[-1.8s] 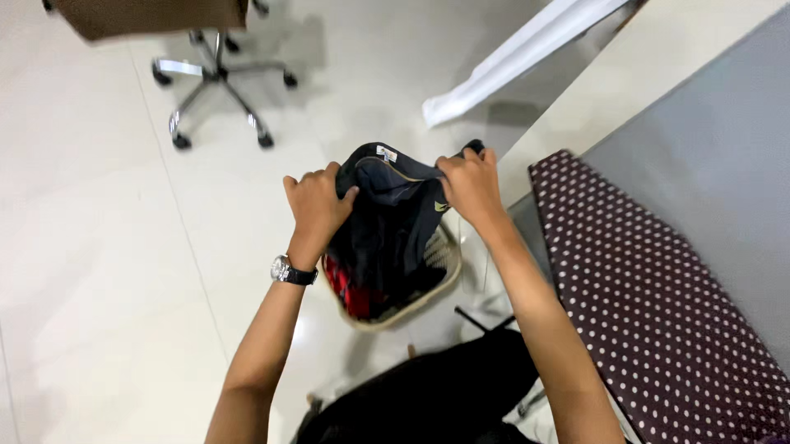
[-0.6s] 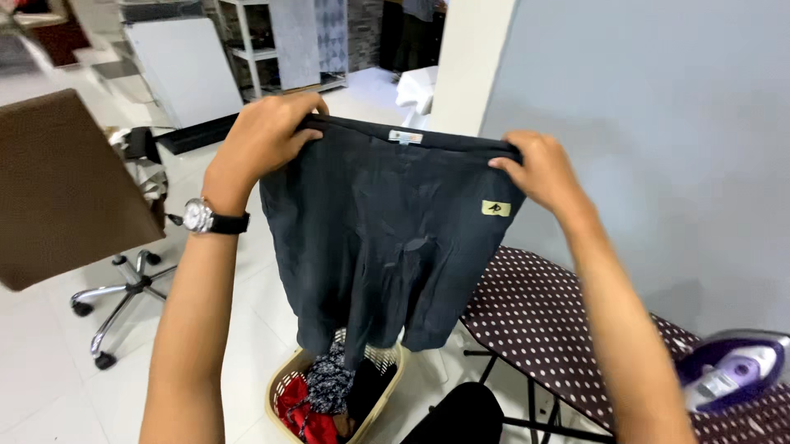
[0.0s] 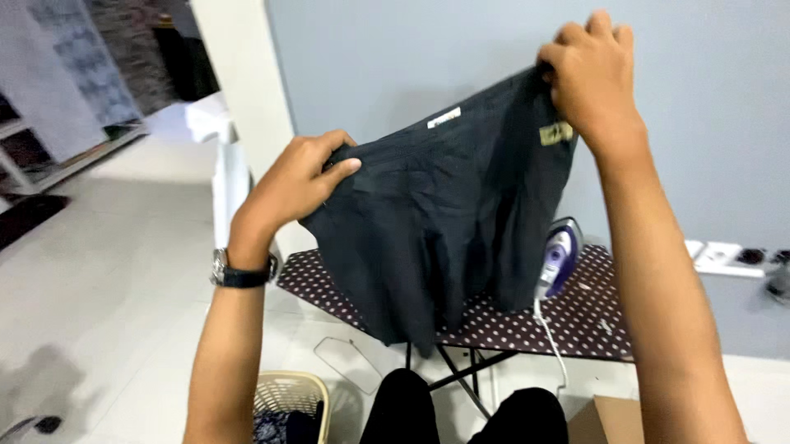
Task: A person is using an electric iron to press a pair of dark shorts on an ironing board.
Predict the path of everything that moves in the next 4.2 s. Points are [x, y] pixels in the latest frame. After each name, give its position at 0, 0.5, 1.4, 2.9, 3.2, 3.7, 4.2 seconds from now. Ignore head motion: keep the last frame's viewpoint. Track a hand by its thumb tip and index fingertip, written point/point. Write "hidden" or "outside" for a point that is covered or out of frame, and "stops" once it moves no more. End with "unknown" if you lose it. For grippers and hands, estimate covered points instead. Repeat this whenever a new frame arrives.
dark grey shorts: [442, 216] [417, 314] [430, 312] [433, 305] [436, 309] [438, 317] [441, 319]
left hand: [358, 163]/[353, 164] [343, 318]/[341, 332] [385, 250]/[382, 236] [404, 261]/[402, 237] [422, 287]/[411, 268] [425, 300]/[413, 279] [423, 303]/[411, 281]
right hand: [549, 74]/[545, 68] [368, 211]/[367, 213] [464, 251]/[463, 246] [474, 254]/[487, 238] [461, 291]/[478, 271] [468, 310]/[485, 288] [487, 323]/[509, 303]

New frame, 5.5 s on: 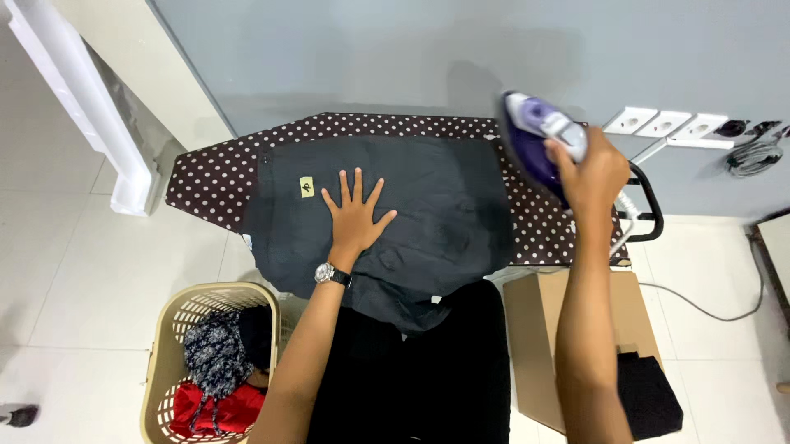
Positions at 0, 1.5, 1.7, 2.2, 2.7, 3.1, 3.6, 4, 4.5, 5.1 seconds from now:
dark grey shorts: [385, 226] [366, 225] [368, 226] [380, 225] stops
purple and white electric iron: [543, 144] [456, 192] [457, 194] [462, 160] [448, 193] [475, 159] [442, 205] [419, 160] [381, 162] [337, 164]
left hand: [396, 211]/[381, 179] [469, 146]/[471, 139] [465, 144]/[469, 126] [337, 202]/[327, 176] [333, 199]/[325, 172] [335, 203]/[327, 175] [336, 205]/[327, 177] unknown
right hand: [548, 140]/[581, 137] [446, 189]/[477, 186] [447, 188]/[480, 186] [449, 153]/[484, 144] [433, 189]/[472, 175] [455, 149]/[494, 142] [434, 200]/[467, 183] [401, 151]/[440, 141] [362, 156]/[403, 141] [313, 159]/[350, 139]

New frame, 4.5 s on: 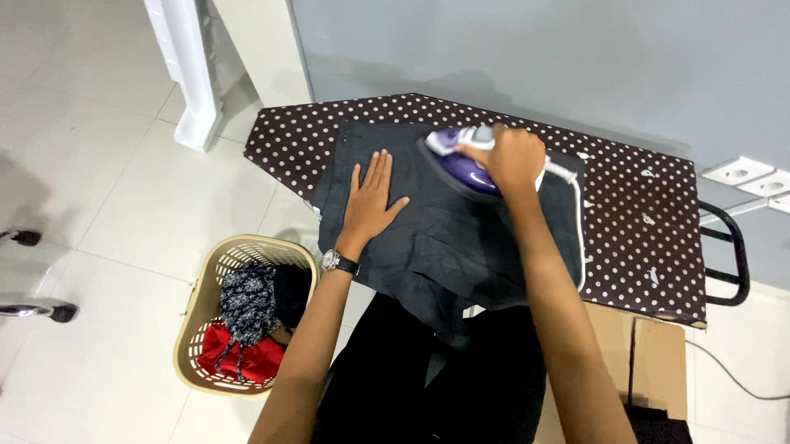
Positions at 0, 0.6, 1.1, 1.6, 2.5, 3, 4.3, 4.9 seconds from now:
dark grey shorts: [442, 222] [442, 222] [442, 222] [442, 222] [442, 222] [442, 222] [457, 231] [512, 169]
purple and white electric iron: [472, 160] [426, 153] [405, 146] [427, 189] [614, 213] [677, 213] [713, 211] [713, 211]
left hand: [408, 197]/[392, 156] [338, 173]/[325, 146] [355, 187]/[329, 164] [346, 185]/[331, 163] [512, 226]/[510, 190] [564, 240]/[572, 207] [392, 141]/[393, 133] [434, 31]/[441, 28]
right hand: [455, 151]/[500, 143] [405, 143]/[445, 130] [385, 136]/[423, 123] [412, 189]/[443, 160] [601, 186]/[643, 202] [681, 187]/[700, 217] [569, 186]/[573, 175] [729, 70]/[722, 56]

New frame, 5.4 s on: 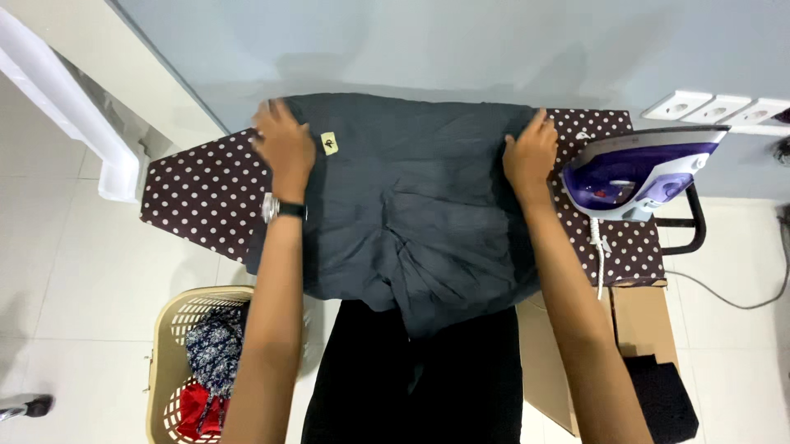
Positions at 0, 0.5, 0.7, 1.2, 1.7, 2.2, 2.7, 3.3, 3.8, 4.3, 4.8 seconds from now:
left hand: [311, 126]/[287, 105] [302, 153]/[281, 160] [295, 143]/[280, 145] [294, 112]/[279, 112] [294, 121]/[274, 116] [288, 196]/[262, 203] [290, 210]/[269, 209] [288, 219]/[268, 216] [369, 165]/[363, 140] [404, 142]/[406, 140] [398, 141]/[398, 131]
right hand: [508, 133]/[539, 106] [502, 153]/[528, 158] [512, 138]/[532, 134] [525, 97]/[544, 86] [530, 111]/[550, 98] [511, 202]/[556, 190] [496, 230]/[522, 229] [529, 232]/[557, 231] [524, 160]/[536, 144] [514, 125]/[514, 123] [513, 120]/[522, 115]

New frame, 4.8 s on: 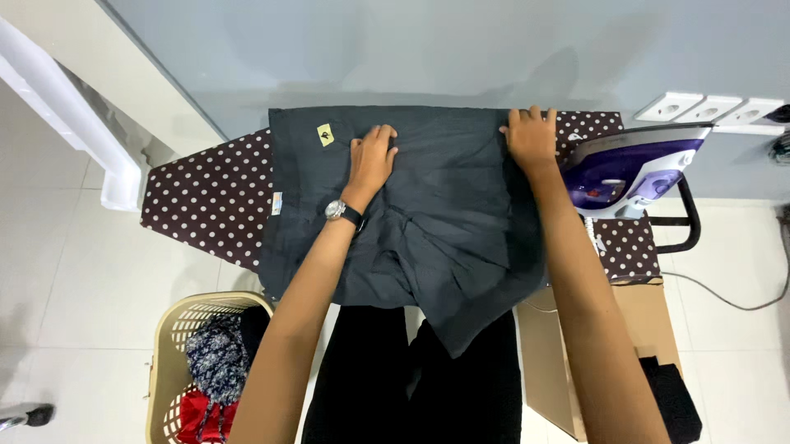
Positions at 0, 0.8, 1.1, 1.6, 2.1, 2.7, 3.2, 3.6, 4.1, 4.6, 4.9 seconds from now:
left hand: [394, 150]/[394, 139] [410, 182]/[409, 175] [402, 172]/[403, 169] [402, 171]/[398, 155] [398, 142]/[397, 146] [398, 144]/[394, 152] [429, 173]/[424, 151] [417, 176]/[412, 162] [400, 182]/[398, 167] [405, 219]/[407, 209] [399, 212]/[399, 213]
right hand: [506, 126]/[516, 122] [492, 181]/[490, 171] [498, 160]/[505, 158] [508, 156]/[520, 136] [523, 123]/[520, 121] [506, 123]/[544, 135] [479, 155]/[488, 138] [499, 161]/[504, 153] [508, 168]/[520, 160] [521, 242]/[550, 225] [526, 225]/[536, 222]

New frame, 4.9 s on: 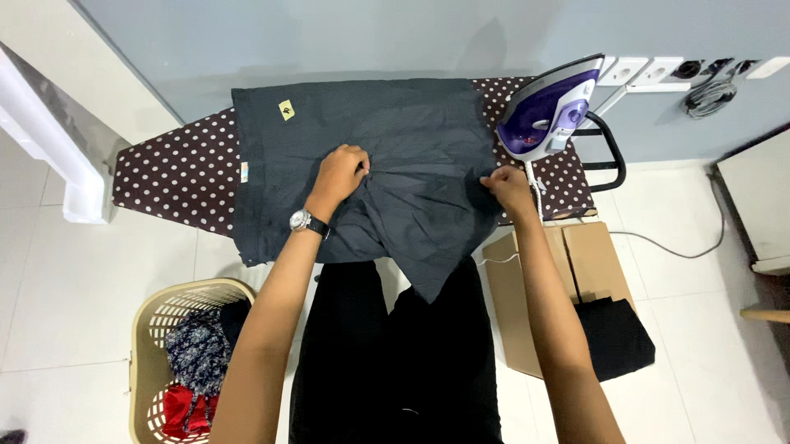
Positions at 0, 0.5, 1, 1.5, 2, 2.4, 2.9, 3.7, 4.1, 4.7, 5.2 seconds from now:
left hand: [366, 172]/[365, 172] [365, 166]/[364, 168] [366, 170]/[366, 165] [351, 167]/[358, 164] [358, 168]/[364, 167] [355, 165]/[360, 166] [366, 177]/[363, 175] [362, 171]/[362, 173] [362, 171]/[359, 173] [359, 200]/[358, 189] [363, 202]/[371, 193]
right hand: [482, 181]/[490, 178] [485, 180]/[491, 174] [493, 178]/[498, 152] [499, 149]/[493, 146] [481, 165]/[469, 152] [488, 179]/[479, 167] [482, 203]/[497, 199] [498, 198]/[497, 186] [494, 185]/[505, 184] [487, 223]/[502, 228] [485, 228]/[504, 221]

